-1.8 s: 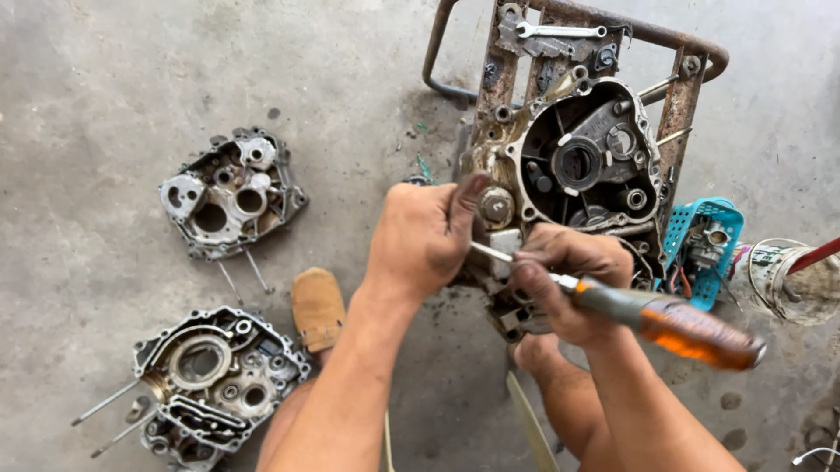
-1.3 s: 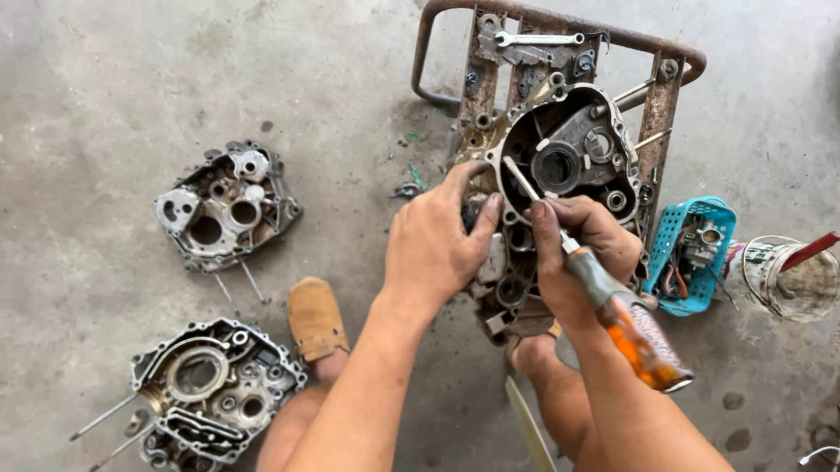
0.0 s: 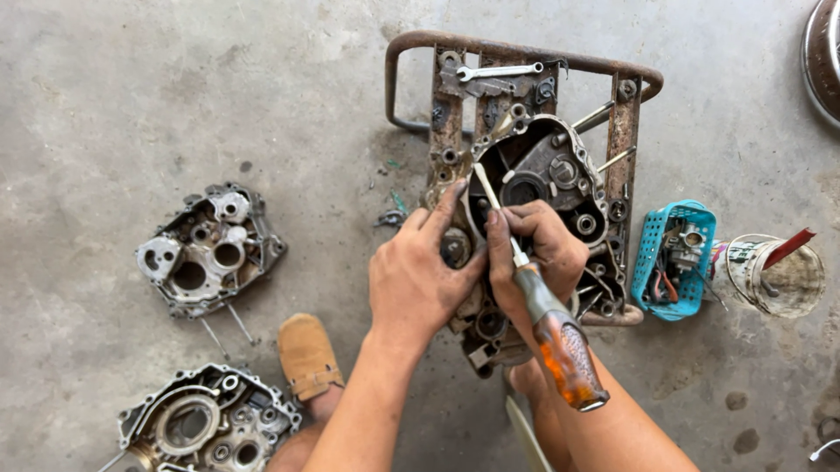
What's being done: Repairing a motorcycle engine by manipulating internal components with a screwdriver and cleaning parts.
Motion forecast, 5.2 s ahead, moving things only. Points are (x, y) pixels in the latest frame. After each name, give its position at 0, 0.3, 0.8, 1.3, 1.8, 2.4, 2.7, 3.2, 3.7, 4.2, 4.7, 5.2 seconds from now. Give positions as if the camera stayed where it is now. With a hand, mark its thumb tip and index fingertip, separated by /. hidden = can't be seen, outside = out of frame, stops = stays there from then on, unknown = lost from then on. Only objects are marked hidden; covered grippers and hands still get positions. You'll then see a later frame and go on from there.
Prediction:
orange-handled flathead screwdriver: (538, 291) (540, 283) (540, 282) (542, 272) (537, 281) (535, 284) (533, 280) (516, 274) (522, 276) stops
left hand: (486, 252)/(463, 182) (487, 251)/(463, 183) (486, 252)/(461, 184) (486, 252)/(461, 182) (573, 373)/(568, 281) (579, 339)/(578, 292) (559, 320)/(574, 284) (565, 305)/(568, 287) (592, 324)/(578, 314) (580, 307)/(573, 315) stops
right hand: (498, 209)/(498, 229) (500, 205)/(498, 227) (500, 203)/(499, 219) (491, 192)/(491, 197) (488, 191)/(493, 202) (495, 225)/(493, 221) (505, 216)/(491, 229) (479, 222)/(475, 225) (484, 218)/(485, 232) (491, 211)/(485, 222) stops

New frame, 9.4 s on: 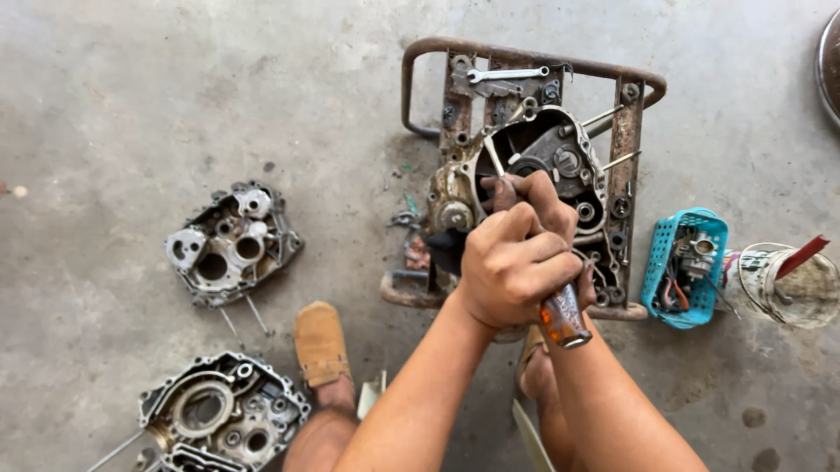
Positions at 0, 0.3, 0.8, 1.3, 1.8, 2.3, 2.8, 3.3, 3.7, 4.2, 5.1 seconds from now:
orange-handled flathead screwdriver: (532, 241) (534, 244) (534, 248) (529, 246) (533, 251) (532, 243) (528, 242) (528, 229) (534, 266) (541, 293) (528, 273)
grimy engine crankcase with dark round cavity: (526, 216) (526, 216) (526, 216) (526, 216) (526, 216) (526, 216) (526, 216) (526, 216) (526, 234) (531, 245) (528, 245)
left hand: (585, 274)/(568, 272) (584, 258)/(572, 273) (592, 271)/(573, 277) (581, 282)/(557, 280) (591, 276)/(569, 281) (593, 268)/(572, 275) (580, 263)/(568, 274) (578, 244)/(563, 261) (588, 290)/(570, 300) (611, 314)/(588, 316) (589, 298)/(572, 301)
right hand: (484, 191)/(500, 198) (489, 187)/(497, 197) (485, 192)/(495, 201) (486, 191)/(498, 200) (486, 195)/(496, 205) (485, 185)/(502, 197) (507, 190)/(528, 205) (496, 190)/(491, 193) (544, 202)/(571, 218) (501, 242)/(504, 238) (490, 249)/(498, 256)

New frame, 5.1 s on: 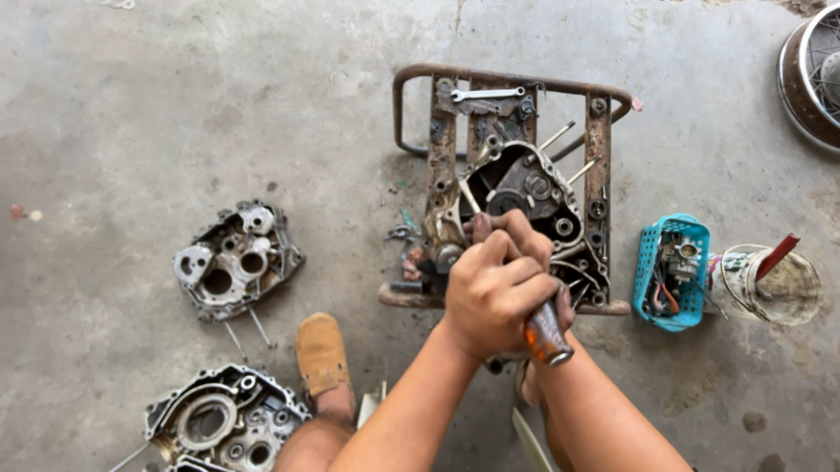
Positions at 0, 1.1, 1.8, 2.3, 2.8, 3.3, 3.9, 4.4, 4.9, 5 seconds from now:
orange-handled flathead screwdriver: (512, 271) (500, 261) (492, 264) (473, 246) (491, 268) (493, 264) (495, 258) (497, 252) stops
left hand: (563, 287)/(550, 293) (540, 279)/(530, 284) (536, 297)/(519, 289) (522, 258)/(508, 266) (536, 305)/(523, 297) (536, 291)/(526, 292) (542, 281)/(527, 283) (541, 278)/(531, 281) (535, 289)/(525, 276) (535, 292)/(525, 276)
right hand: (478, 253)/(487, 259) (449, 225)/(454, 234) (455, 227)/(465, 233) (471, 232)/(463, 236) (467, 225)/(467, 229) (449, 236)/(467, 236) (449, 211)/(468, 216) (469, 217)/(475, 224) stops

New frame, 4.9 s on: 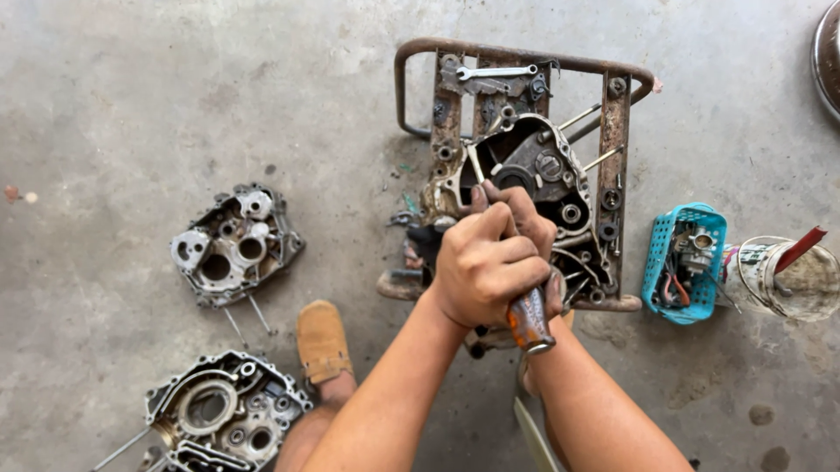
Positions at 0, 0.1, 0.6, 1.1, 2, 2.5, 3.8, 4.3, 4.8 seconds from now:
left hand: (553, 296)/(540, 279) (553, 299)/(541, 280) (561, 301)/(545, 278) (568, 290)/(548, 284) (558, 293)/(546, 272) (570, 281)/(553, 274) (554, 285)/(536, 267) (546, 302)/(536, 275) (551, 302)/(539, 271)
right hand: (482, 213)/(493, 218) (481, 209)/(491, 214) (470, 197)/(487, 203) (470, 194)/(483, 200) (490, 202)/(498, 206) (513, 249)/(515, 252) stops

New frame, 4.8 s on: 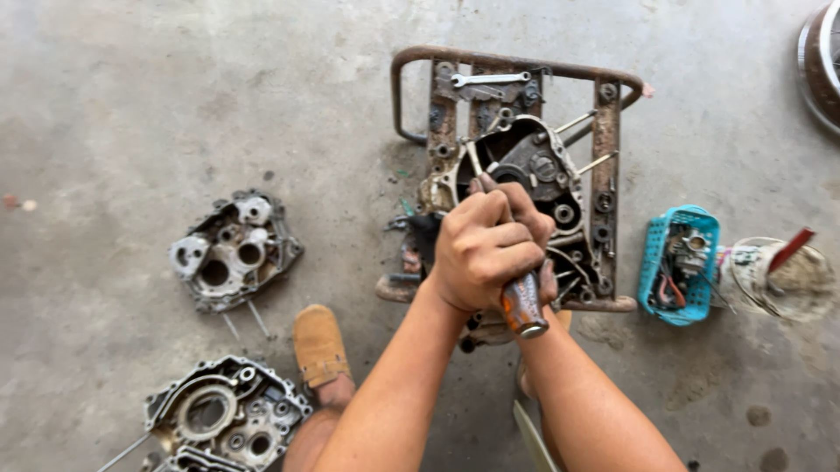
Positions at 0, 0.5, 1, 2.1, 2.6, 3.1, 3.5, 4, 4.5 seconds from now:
orange-handled flathead screwdriver: (501, 239) (503, 245) (507, 247) (498, 240) (496, 252) (495, 249) (482, 229) (511, 250) (515, 284)
grimy engine crankcase with dark round cavity: (507, 220) (507, 220) (507, 220) (507, 220) (507, 220) (507, 220) (507, 220) (511, 231) (512, 255)
left hand: (545, 293)/(532, 265) (540, 302)/(529, 274) (557, 268)/(545, 272) (558, 273)/(534, 265) (543, 286)/(531, 279) (541, 297)/(527, 277) (535, 266)/(522, 254) (560, 286)/(549, 277) (570, 333)/(552, 313)
right hand: (514, 246)/(510, 254) (512, 244)/(506, 253) (510, 247)/(504, 256) (483, 204)/(473, 223) (474, 217)/(466, 214) (471, 213)/(464, 197) (505, 230)/(465, 192) (495, 218)/(487, 230) (497, 252)/(489, 256)

